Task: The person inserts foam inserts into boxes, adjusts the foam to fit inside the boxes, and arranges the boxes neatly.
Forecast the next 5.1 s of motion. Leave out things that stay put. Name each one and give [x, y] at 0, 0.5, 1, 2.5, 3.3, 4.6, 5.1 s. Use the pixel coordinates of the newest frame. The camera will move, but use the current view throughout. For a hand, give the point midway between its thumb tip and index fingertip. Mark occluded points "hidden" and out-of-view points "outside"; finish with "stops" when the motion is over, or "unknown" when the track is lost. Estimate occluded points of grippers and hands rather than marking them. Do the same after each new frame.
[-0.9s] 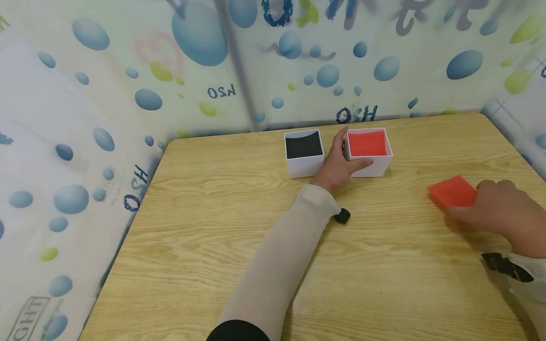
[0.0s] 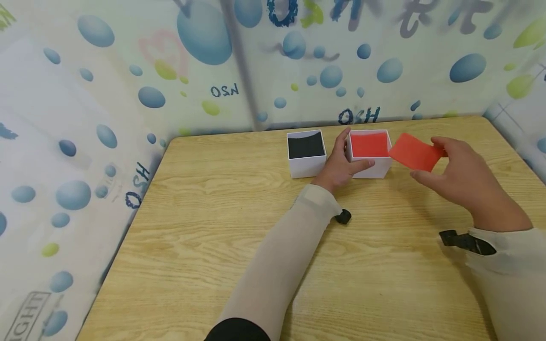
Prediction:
red foam sheet: [415, 153] [380, 143] [373, 147] [374, 148] [371, 144] stops
right hand: [419, 155] [384, 142] [372, 154] [377, 150] [374, 144] [363, 164] [363, 165]

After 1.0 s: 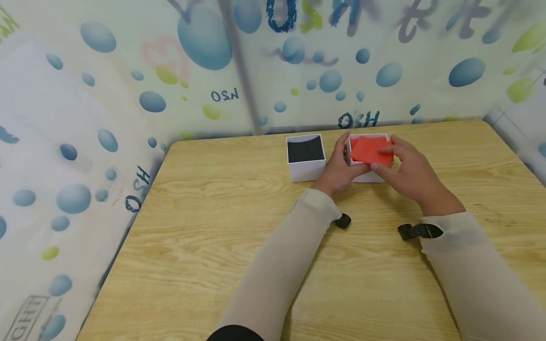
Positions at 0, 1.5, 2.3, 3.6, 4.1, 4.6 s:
right hand: [372, 158] [376, 154] [373, 148] [362, 168] stops

